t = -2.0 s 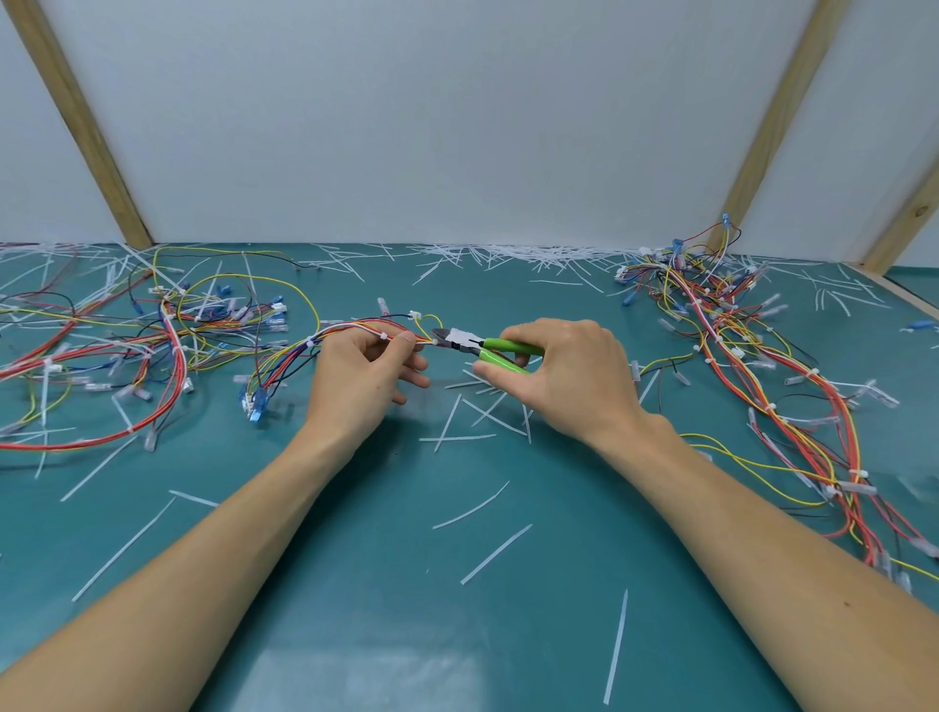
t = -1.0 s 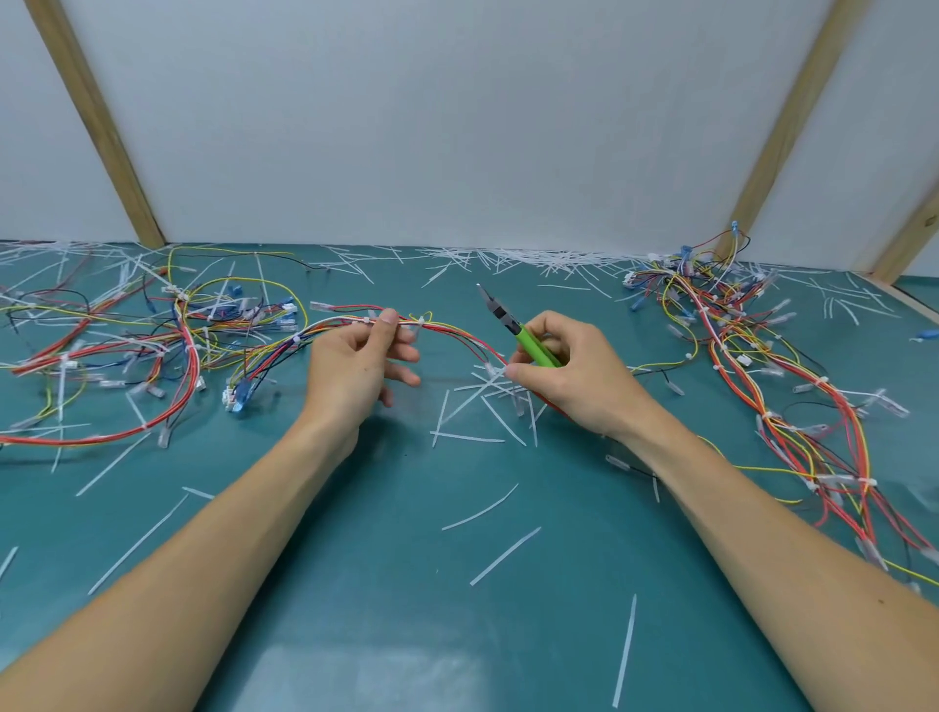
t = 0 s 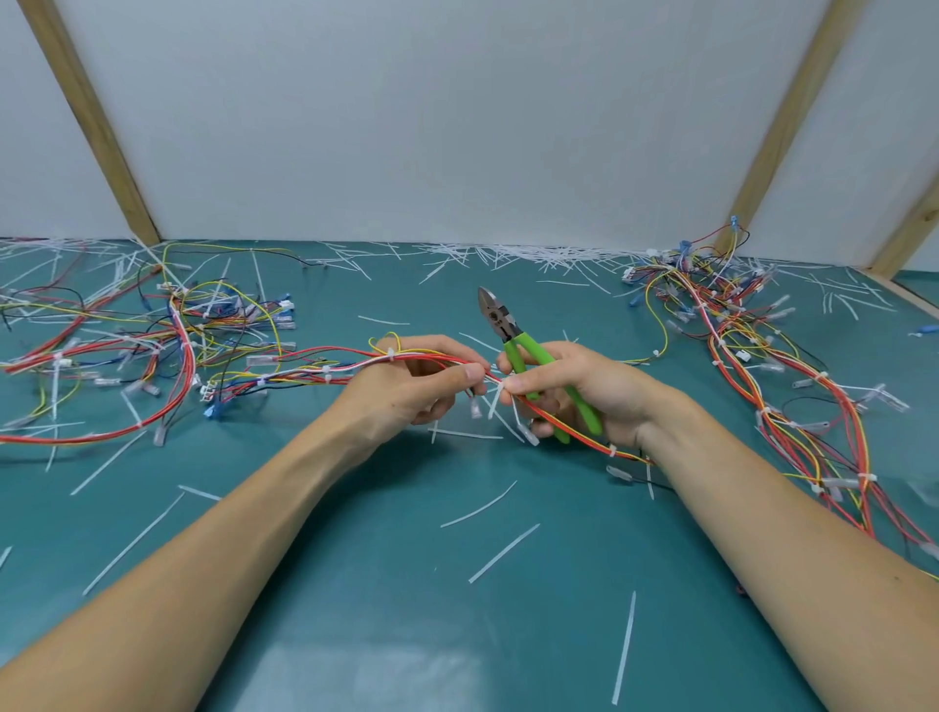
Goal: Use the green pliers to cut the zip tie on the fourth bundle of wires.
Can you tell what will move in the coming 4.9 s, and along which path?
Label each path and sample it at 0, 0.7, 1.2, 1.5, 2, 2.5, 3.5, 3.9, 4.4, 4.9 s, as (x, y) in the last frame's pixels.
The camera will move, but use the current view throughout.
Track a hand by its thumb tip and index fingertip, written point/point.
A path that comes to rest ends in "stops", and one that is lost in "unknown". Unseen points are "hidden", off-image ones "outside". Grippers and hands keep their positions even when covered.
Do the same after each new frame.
green-handled cutting pliers: (528, 352) (492, 349) (529, 342) (511, 359) (520, 350) (507, 361) (509, 364) (507, 369) stops
multicolored zip-tied wire bundle: (433, 357) (404, 346) (420, 352) (413, 367) (380, 346) (381, 348) stops
left hand: (480, 369)/(480, 373) (432, 341)/(439, 355) (452, 343)/(463, 354) (460, 365)/(458, 392) (423, 349)/(421, 366) (428, 351)/(429, 369) (434, 352)/(436, 372) stops
right hand: (501, 388)/(498, 374) (479, 372)/(494, 350) (494, 375)/(499, 363) (498, 378)/(505, 377) (491, 367)/(516, 349) (480, 371)/(502, 355) (485, 366)/(503, 360) (480, 373)/(504, 372) stops

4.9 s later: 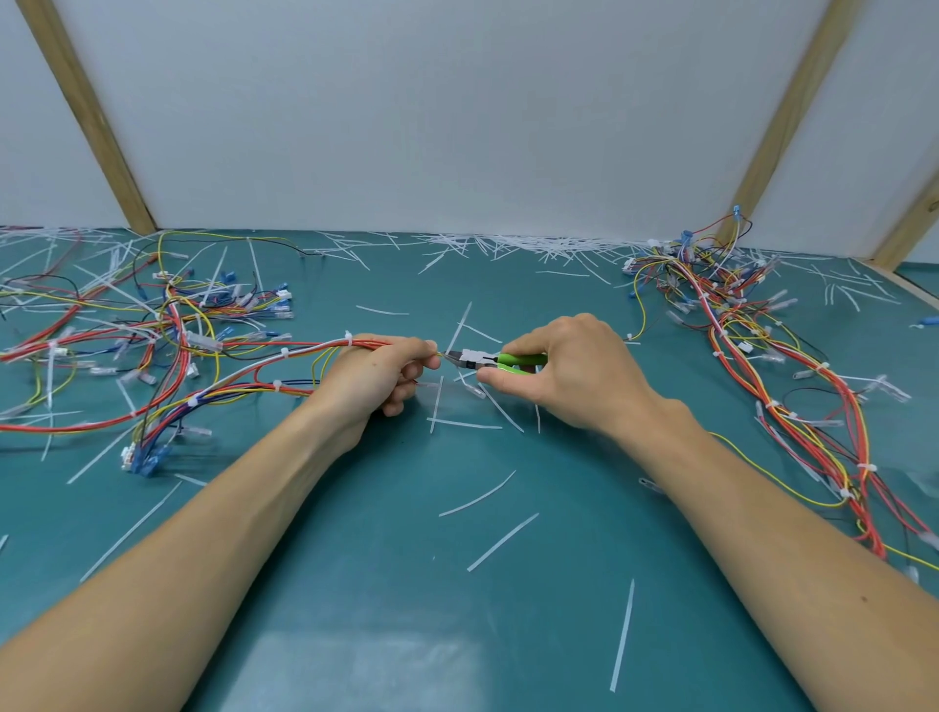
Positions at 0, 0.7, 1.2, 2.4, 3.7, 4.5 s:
green-handled cutting pliers: (506, 361) (506, 362) (506, 361) (587, 247) (537, 330) (537, 316)
multicolored zip-tied wire bundle: (384, 342) (385, 342) (385, 341) (380, 340) (404, 299) (395, 310)
left hand: (432, 342)/(436, 364) (432, 344)/(436, 364) (433, 344)/(435, 364) (431, 339)/(436, 360) (405, 286)/(424, 321) (487, 350)/(493, 372)
right hand: (480, 360)/(506, 365) (477, 360)/(497, 365) (478, 359)/(502, 367) (579, 254)/(568, 307) (506, 345)/(524, 351) (499, 336)/(523, 332)

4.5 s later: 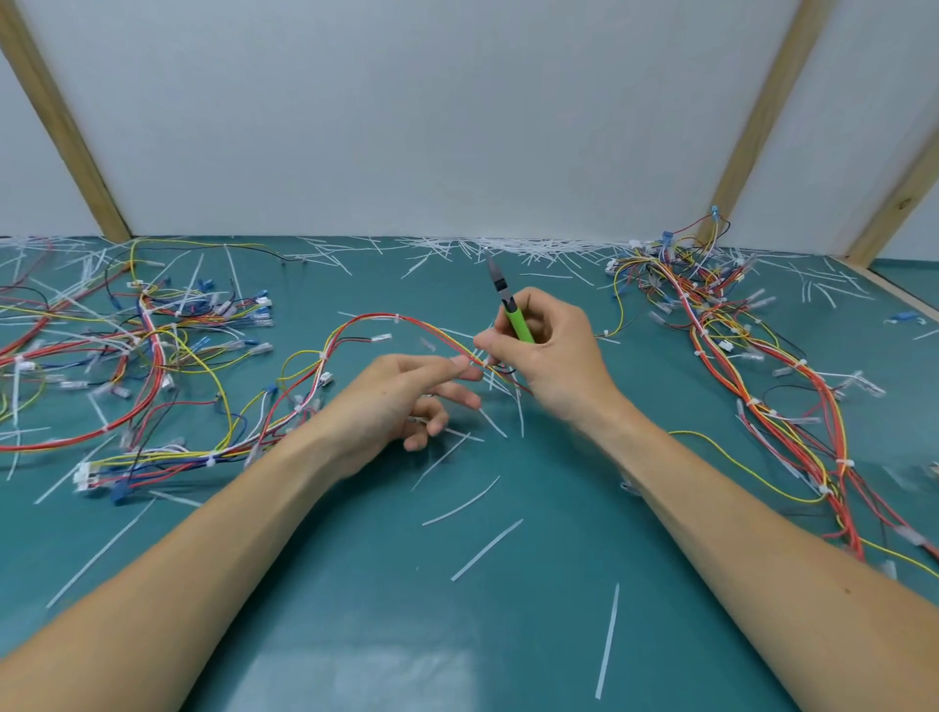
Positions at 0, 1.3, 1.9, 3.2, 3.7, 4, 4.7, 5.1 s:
green-handled cutting pliers: (518, 320) (477, 342) (486, 343) (483, 356) (482, 358) (482, 357) (528, 292) (538, 271)
multicolored zip-tied wire bundle: (374, 317) (298, 282) (303, 280) (309, 282) (310, 285) (310, 286) (304, 286) (329, 277)
left hand: (468, 355)/(476, 377) (394, 325)/(399, 329) (402, 331)/(407, 332) (409, 333)/(414, 335) (409, 332)/(414, 342) (409, 331)/(413, 342) (400, 326)/(406, 334) (406, 338)/(429, 331)
right hand: (481, 341)/(505, 336) (454, 359)/(482, 339) (464, 355)/(492, 339) (466, 365)/(494, 352) (465, 367)/(496, 359) (465, 368)/(498, 361) (517, 294)/(528, 325) (534, 277)/(535, 316)

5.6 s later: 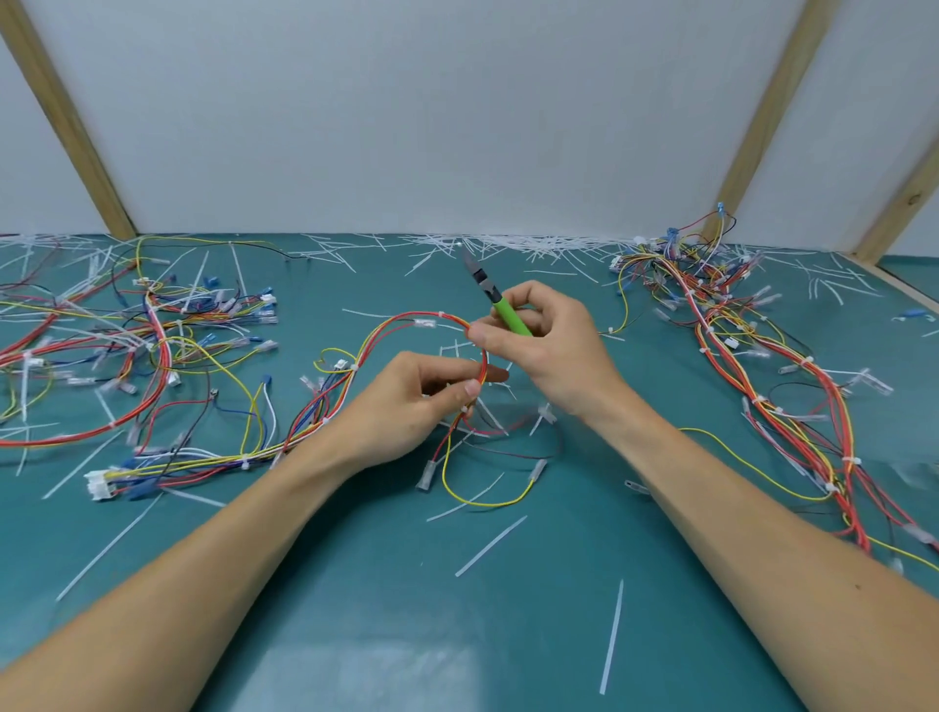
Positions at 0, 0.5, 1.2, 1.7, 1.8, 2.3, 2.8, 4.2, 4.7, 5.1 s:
green-handled cutting pliers: (506, 311) (598, 269) (633, 265) (654, 264) (627, 265) (540, 297) (521, 316) (491, 338) stops
multicolored zip-tied wire bundle: (403, 316) (478, 273) (506, 259) (501, 304) (515, 316) (516, 361) (549, 315) (539, 334) (540, 333) (544, 325)
left hand: (473, 383)/(500, 375) (411, 311)/(412, 310) (346, 314)/(362, 328) (367, 297)/(377, 311) (400, 309)/(407, 322) (489, 381)/(482, 394) (439, 332)/(453, 345) (419, 335)/(419, 339) stops
right hand: (472, 336)/(494, 321) (557, 287)/(585, 274) (596, 268)/(626, 260) (621, 284)/(652, 264) (596, 278)/(622, 259) (504, 303)/(530, 297) (492, 330)/(506, 334) (470, 353)/(481, 320) (472, 355)/(481, 337) (472, 350)/(493, 356)

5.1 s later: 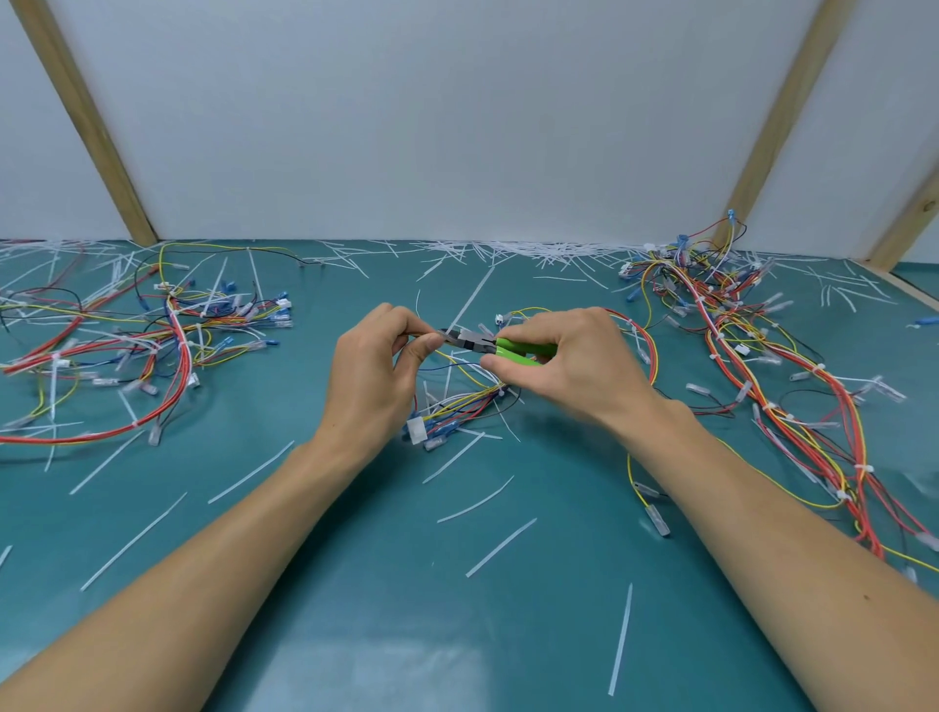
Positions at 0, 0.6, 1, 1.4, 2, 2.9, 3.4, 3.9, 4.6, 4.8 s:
green-handled cutting pliers: (505, 349) (492, 370) (538, 312) (531, 315) (571, 293) (578, 303) (565, 309) (624, 341) (432, 444) (437, 458)
multicolored zip-tied wire bundle: (555, 330) (566, 319) (522, 349) (514, 364) (530, 346) (547, 340) (514, 354) (553, 317) (516, 312) (526, 306)
left hand: (433, 333)/(426, 342) (427, 324)/(419, 336) (410, 314)/(419, 326) (439, 335)/(458, 327) (324, 274)/(338, 284) (511, 405)/(504, 396) (442, 326)/(413, 296) (425, 360)/(420, 367) (349, 281)/(352, 281) (383, 283)/(394, 290)
right hand: (483, 354)/(504, 361) (468, 370)/(503, 381) (515, 307)/(519, 326) (487, 331)/(513, 316) (533, 309)/(548, 306) (551, 300)/(562, 306) (529, 299)/(530, 315) (636, 296)/(631, 310) (412, 473)/(414, 426) (423, 386)/(446, 365)

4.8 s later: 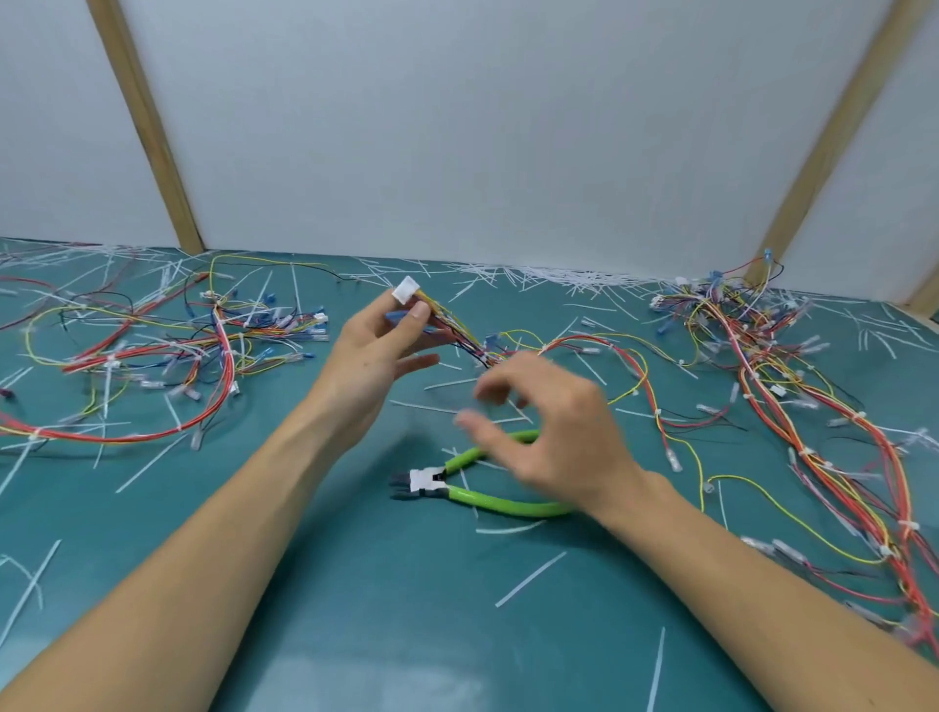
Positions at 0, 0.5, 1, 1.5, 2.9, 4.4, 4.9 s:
multicolored zip-tied wire bundle: (565, 338) (530, 376) (559, 362) (538, 364) (474, 331) (358, 413) (428, 384)
left hand: (426, 307)/(437, 315) (418, 289)/(442, 300) (395, 318)/(417, 314) (513, 363)/(508, 383) (374, 304)/(390, 307) (332, 292)/(358, 280) (406, 295)/(420, 277)
right hand: (462, 411)/(484, 392) (479, 415)/(494, 370) (544, 353)/(531, 369) (522, 363)/(511, 374) (560, 368)/(586, 383) (621, 348)/(620, 320) (455, 473)/(466, 371)

